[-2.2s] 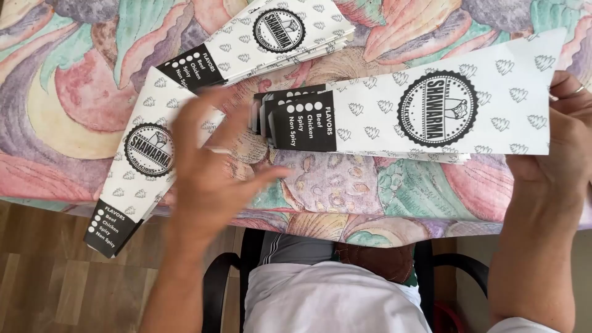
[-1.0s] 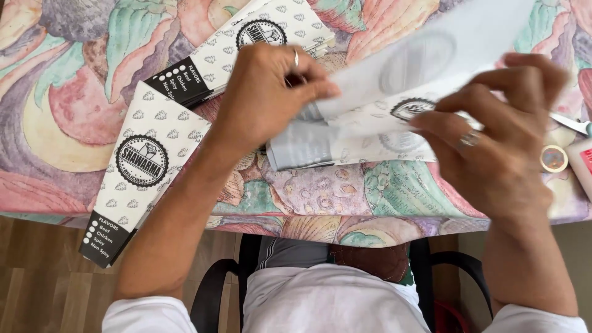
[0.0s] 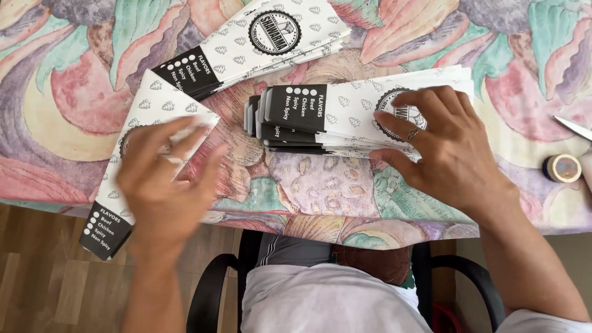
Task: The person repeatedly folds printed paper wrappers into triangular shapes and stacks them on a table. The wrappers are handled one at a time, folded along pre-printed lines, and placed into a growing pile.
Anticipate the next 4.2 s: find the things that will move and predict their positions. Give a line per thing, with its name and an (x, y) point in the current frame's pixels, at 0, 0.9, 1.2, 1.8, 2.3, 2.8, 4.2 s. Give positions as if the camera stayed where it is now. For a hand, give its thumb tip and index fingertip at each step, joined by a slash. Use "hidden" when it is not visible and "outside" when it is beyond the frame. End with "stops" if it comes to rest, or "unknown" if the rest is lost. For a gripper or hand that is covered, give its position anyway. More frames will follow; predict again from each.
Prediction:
bunch of nested shawarma wrappers: (141, 162) (236, 163) (306, 184) (174, 163) (295, 179) (323, 187) (317, 185)
printed shawarma paper wrapper: hidden hidden hidden (387, 93) (368, 110) (368, 110) hidden
printed shawarma paper wrapper: hidden hidden hidden hidden hidden (424, 166) (362, 97)
left hand: (224, 142)/(205, 129) (187, 231)/(177, 162) (261, 231)/(250, 163) (160, 224)/(118, 163) (248, 231)/(249, 172) (283, 231)/(275, 163) (278, 227)/(267, 167)
right hand: (371, 153)/(379, 116) (389, 136)/(378, 104) (389, 143)/(395, 146) (479, 90)/(494, 76) (442, 122)/(451, 115) (413, 149)/(436, 177) (405, 152)/(423, 170)

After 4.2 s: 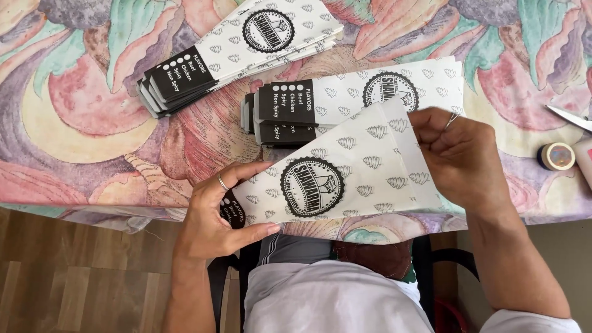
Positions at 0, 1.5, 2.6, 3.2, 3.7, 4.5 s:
bunch of nested shawarma wrappers: (314, 183) (125, 181) (125, 181) (127, 186) (64, 175) (342, 176)
printed shawarma paper wrapper: (412, 157) (359, 108) stops
left hand: (277, 226)/(264, 166) (304, 136)/(328, 58) (334, 130)/(323, 83) (182, 205)/(82, 183) (150, 253)/(39, 211) (296, 225)/(280, 156)
right hand: (400, 148)/(418, 165) (389, 147)/(367, 66) (382, 140)/(392, 78) (410, 142)/(406, 79) (448, 123)/(427, 84) (425, 128)/(459, 154)

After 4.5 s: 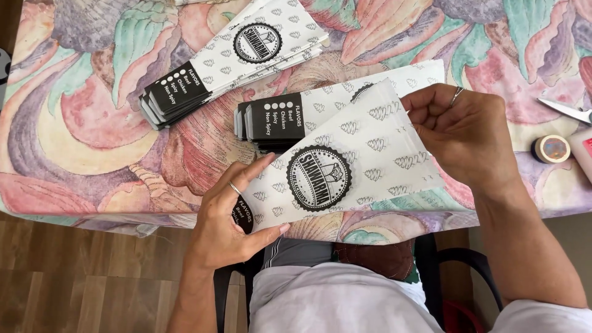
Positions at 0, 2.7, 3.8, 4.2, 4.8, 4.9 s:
printed shawarma paper wrapper: hidden hidden hidden (446, 50) (349, 118) (351, 119)
left hand: (287, 223)/(267, 157) (355, 137)/(331, 60) (320, 120)/(320, 107) (326, 149)/(317, 128) (321, 184)/(322, 72) (318, 178)/(326, 66)

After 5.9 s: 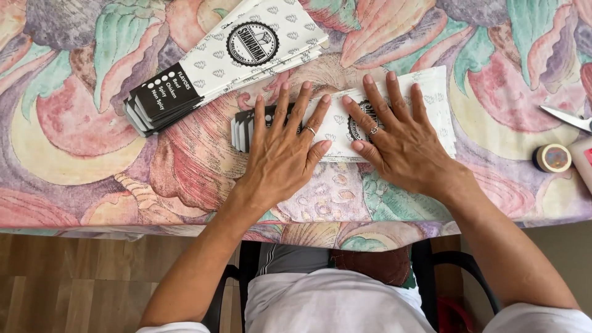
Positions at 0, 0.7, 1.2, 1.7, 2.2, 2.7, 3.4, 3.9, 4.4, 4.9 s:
bunch of nested shawarma wrappers: hidden hidden hidden hidden (318, 68) (327, 136) (155, 163) (319, 190) (277, 192) (143, 153)
printed shawarma paper wrapper: hidden hidden hidden hidden hidden (452, 101) (364, 117) (344, 107) (344, 107) hidden
printed shawarma paper wrapper: hidden hidden hidden hidden hidden hidden hidden (434, 159) (414, 159) (388, 87)
left hand: (330, 142)/(327, 95) (229, 110)/(187, 60) (224, 103)/(193, 55) (221, 98)/(187, 48) (243, 146)/(219, 67) (262, 190)/(243, 113) (127, 250)/(88, 181) (257, 235)/(249, 161) (227, 240)/(218, 172) (120, 228)/(91, 184)
right hand: (356, 146)/(347, 100) (389, 159)/(385, 90) (414, 150)/(399, 86) (392, 153)/(378, 91) (417, 63)/(443, 56) (429, 95)/(446, 88) (474, 91)/(472, 92) (406, 148)/(437, 161) (423, 129)/(437, 136) (516, 83)/(542, 72)

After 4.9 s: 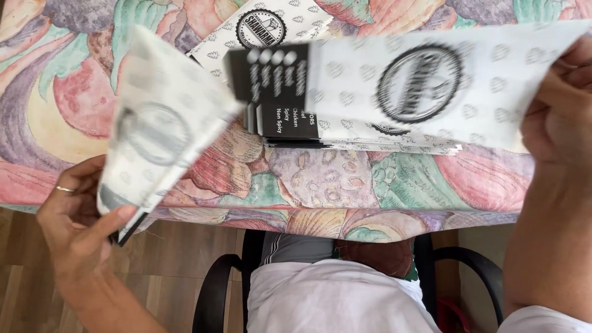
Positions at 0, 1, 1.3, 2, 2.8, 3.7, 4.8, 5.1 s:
bunch of nested shawarma wrappers: (159, 134) (175, 148) (175, 148) (175, 148) (175, 148) (170, 152) (319, 159) (231, 158)
printed shawarma paper wrapper: (398, 81) (385, 110) (367, 99) hidden hidden hidden hidden hidden
printed shawarma paper wrapper: hidden (530, 105) outside (372, 104) (367, 95) (367, 95) (367, 95) hidden
printed shawarma paper wrapper: hidden hidden hidden hidden hidden hidden (409, 130) (418, 94)
left hand: (135, 206)/(108, 163) (333, 142)/(331, 106) (336, 132)/(326, 94) (243, 62)/(263, 53) (377, 146)/(367, 68) (190, 190)/(121, 128) (290, 212)/(272, 128) (218, 214)/(188, 138)
right hand: (523, 80)/(549, 68) (579, 102)/(577, 85) outside (467, 98)/(461, 91) (403, 123)/(388, 62) (382, 131)/(389, 64) (417, 121)/(444, 153) (481, 75)/(483, 84)

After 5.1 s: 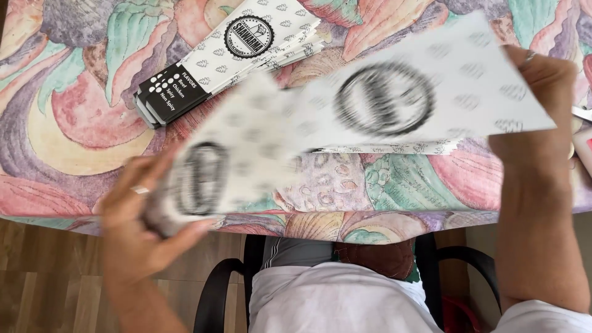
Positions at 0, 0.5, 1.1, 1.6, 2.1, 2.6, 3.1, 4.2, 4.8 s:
bunch of nested shawarma wrappers: (217, 166) (238, 172) (319, 181) (215, 185) (154, 141) (149, 145) stops
printed shawarma paper wrapper: (398, 97) (356, 104) (356, 104) hidden hidden hidden hidden hidden hidden
printed shawarma paper wrapper: hidden hidden (414, 157) (353, 126) (447, 33) (367, 90) (391, 75) (361, 114) hidden
printed shawarma paper wrapper: hidden hidden hidden hidden hidden hidden hidden (464, 36) (349, 99)
left hand: (208, 222)/(174, 149) (217, 237)/(199, 152) (288, 225)/(279, 144) (202, 230)/(180, 157) (193, 172)/(118, 127) (322, 125)/(320, 99) (335, 94)/(315, 92) (340, 98)/(332, 99) (187, 161)/(145, 145)
right hand: (468, 73)/(469, 83) (464, 86)/(467, 82) (420, 141)/(423, 158) (419, 113)/(431, 100) (522, 90)/(557, 71) (467, 110)/(479, 98) (509, 75)/(552, 50) (554, 45)/(564, 21) (369, 141)/(372, 104)

